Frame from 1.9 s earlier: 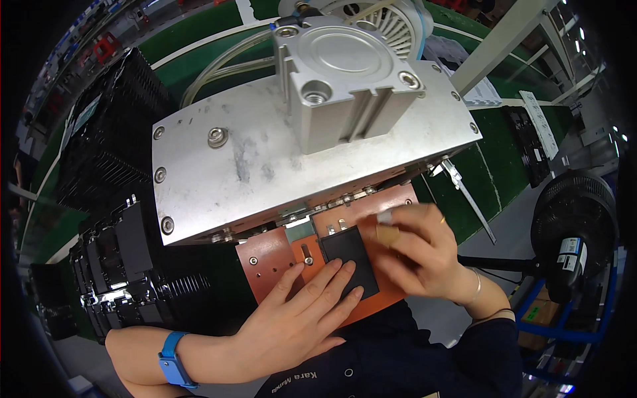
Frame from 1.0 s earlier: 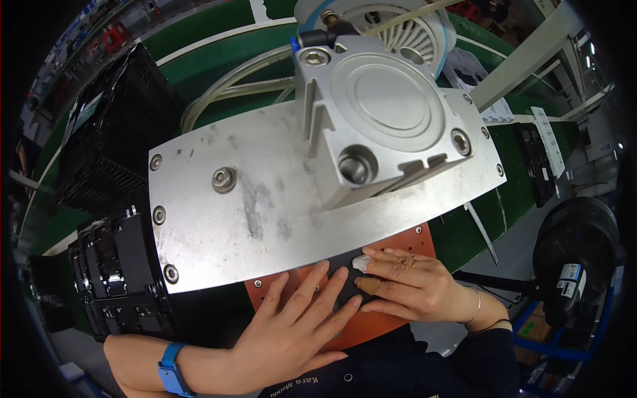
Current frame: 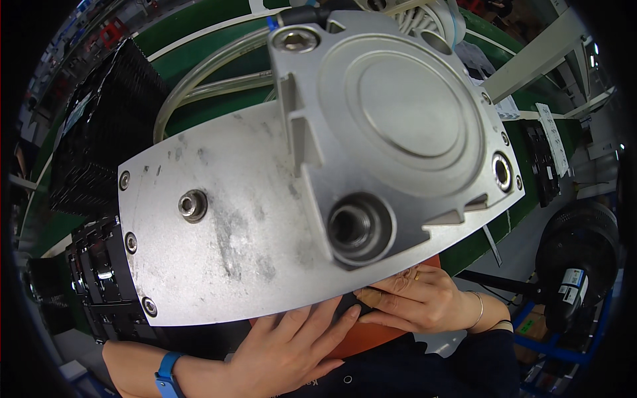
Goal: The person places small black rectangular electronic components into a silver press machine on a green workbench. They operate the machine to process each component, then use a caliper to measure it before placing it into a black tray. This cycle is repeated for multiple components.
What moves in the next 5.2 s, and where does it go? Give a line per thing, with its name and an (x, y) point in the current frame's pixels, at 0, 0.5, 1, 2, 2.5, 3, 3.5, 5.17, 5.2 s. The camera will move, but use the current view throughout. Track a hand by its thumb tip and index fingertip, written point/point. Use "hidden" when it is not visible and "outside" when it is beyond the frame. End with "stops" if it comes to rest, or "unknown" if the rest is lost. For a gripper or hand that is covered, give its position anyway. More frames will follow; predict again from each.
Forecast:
black rectangular battery cell: (348, 301) (347, 299) (346, 271) (345, 291) (346, 298) (353, 305) (355, 308) (310, 306) (304, 303)
silver digital caliper: (488, 234) (488, 234) (488, 234) (488, 234) (488, 234) (488, 234) (488, 234) (472, 197) (468, 195)
left hand: (338, 366)/(350, 314) (339, 365)/(349, 315) (340, 362)/(352, 309) (339, 364)/(349, 319) (312, 351)/(289, 334) (335, 355)/(337, 309) (338, 360)/(340, 310) (323, 308)/(327, 291) (320, 302)/(321, 285)
right hand: (367, 318)/(367, 293) (366, 318)/(365, 292) (363, 315)/(358, 287) (366, 319)/(360, 293) (365, 322)/(359, 295) (366, 323)/(359, 295) (365, 323)/(360, 295) (473, 213)/(480, 194) (470, 214)/(477, 197)

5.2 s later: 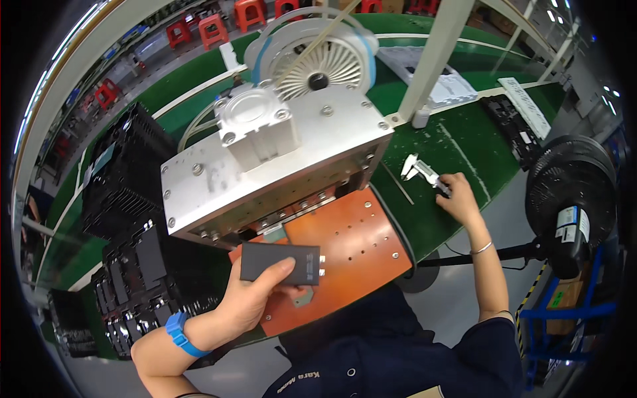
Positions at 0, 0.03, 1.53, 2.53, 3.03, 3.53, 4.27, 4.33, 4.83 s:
black rectangular battery cell: (281, 264) (278, 263) (268, 261) (267, 258) (267, 259) (267, 260) (269, 258) (270, 256) (160, 282)
silver digital caliper: (431, 176) (429, 176) (352, 225) (351, 234) (350, 235) (352, 234) (350, 233) (350, 232) (439, 194)
left hand: (287, 260)/(295, 255) (286, 258)/(291, 252) (280, 261)/(287, 242) (278, 260)/(281, 248) (279, 260)/(279, 248) (279, 258)/(280, 248) (272, 255)/(277, 244) (273, 255)/(278, 243) (183, 274)/(180, 263)
right hand: (438, 191)/(439, 172) (438, 193)/(440, 177) (371, 245)/(374, 214) (370, 255)/(372, 225) (371, 256)/(374, 226) (370, 255)/(373, 225) (368, 251)/(368, 221) (368, 250)/(369, 220) (450, 213)/(457, 181)

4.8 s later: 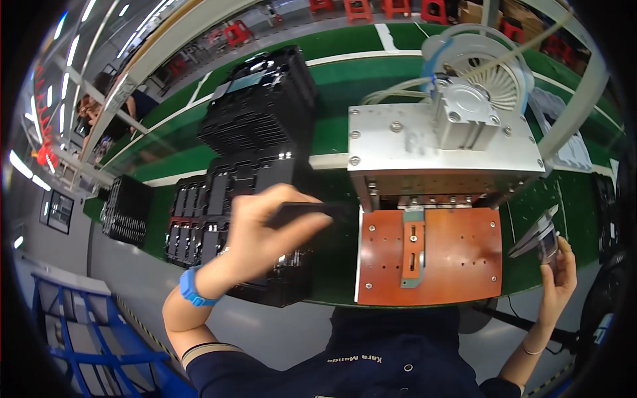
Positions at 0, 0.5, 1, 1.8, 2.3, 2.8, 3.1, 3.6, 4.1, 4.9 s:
black rectangular battery cell: (304, 212) (238, 199) (237, 197) stops
black rectangular battery cell: (282, 173) (282, 173) (282, 173) (282, 173) (282, 173) (282, 173) (276, 179) (421, 283) (440, 256) (438, 258)
silver digital caliper: (546, 242) (539, 226) (534, 224) stops
left hand: (316, 214)/(316, 203) (244, 219)/(244, 190) (239, 192)/(242, 174) (237, 187)/(238, 175) (231, 186)/(236, 169) (273, 184)/(252, 179) (287, 175)/(262, 176) (416, 282)/(410, 282) (413, 316)/(437, 276) (407, 334)/(436, 289)
right hand: (544, 264)/(560, 239) (538, 236)/(546, 226) (535, 234)/(544, 220) (537, 234)/(544, 223) (537, 232)/(544, 221) (539, 233)/(545, 223) (541, 238)/(549, 226) (459, 301)/(459, 289) (447, 251)/(458, 266) (449, 247)/(438, 227)

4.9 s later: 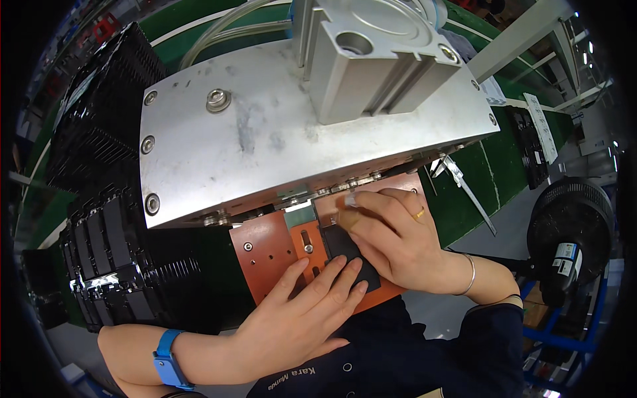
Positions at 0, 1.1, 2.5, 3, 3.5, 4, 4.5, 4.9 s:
black rectangular battery cell: (349, 257) (345, 233) (348, 280) (266, 348) (110, 308) (113, 310) (111, 273) (128, 240)
black rectangular battery cell: (142, 306) (142, 306) (142, 306) (142, 306) (150, 309) (160, 306) (257, 318) (350, 252)
left hand: (344, 343)/(358, 288) (347, 337)/(347, 269) (340, 285)/(320, 298) (255, 350)/(245, 353) (121, 309)/(114, 319) (121, 314)/(108, 324) (106, 276)/(106, 299) (133, 237)/(110, 248)
right hand: (360, 234)/(339, 218) (363, 277)/(361, 244) (373, 281)/(379, 225) (329, 286)/(332, 278) (162, 304)/(150, 301) (154, 301)/(144, 301) (275, 312)/(246, 325) (385, 253)/(370, 246)

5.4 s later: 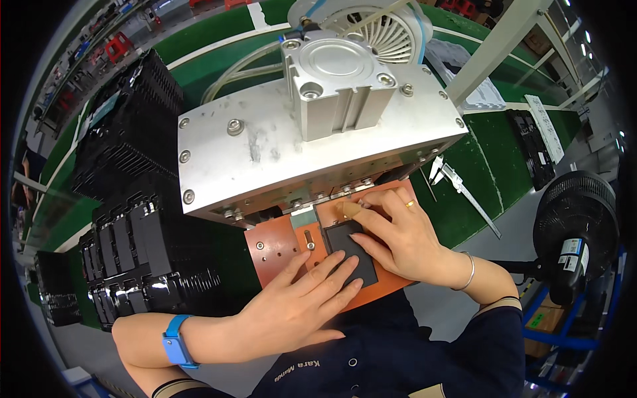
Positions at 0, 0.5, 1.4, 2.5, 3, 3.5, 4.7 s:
right hand: (359, 232)/(352, 217) (359, 242)/(343, 227) (362, 224)/(355, 208) (357, 231)/(347, 215) (363, 231)/(352, 219) (370, 228)/(357, 217) (366, 234)/(339, 226)

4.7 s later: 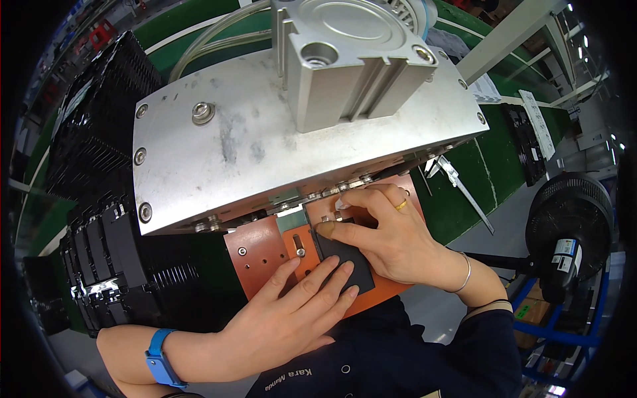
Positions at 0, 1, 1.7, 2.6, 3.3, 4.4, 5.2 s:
black rectangular battery cell: (343, 261) (337, 239) (340, 263) (340, 262) (335, 248) (307, 300) (275, 263)
silver digital caliper: (454, 177) (454, 177) (454, 177) (454, 177) (454, 177) (454, 177) (480, 195)
left hand: (330, 341)/(351, 293) (334, 338)/(340, 275) (335, 339)/(344, 276) (335, 336)/(344, 275) (331, 333)/(341, 276) (311, 301)/(318, 299) (296, 261)/(301, 247)
right hand: (360, 234)/(331, 225) (359, 279)/(354, 246) (362, 284)/(356, 254) (361, 282)/(354, 253) (361, 283)/(344, 252) (389, 265)/(392, 261) (467, 221)/(481, 189)

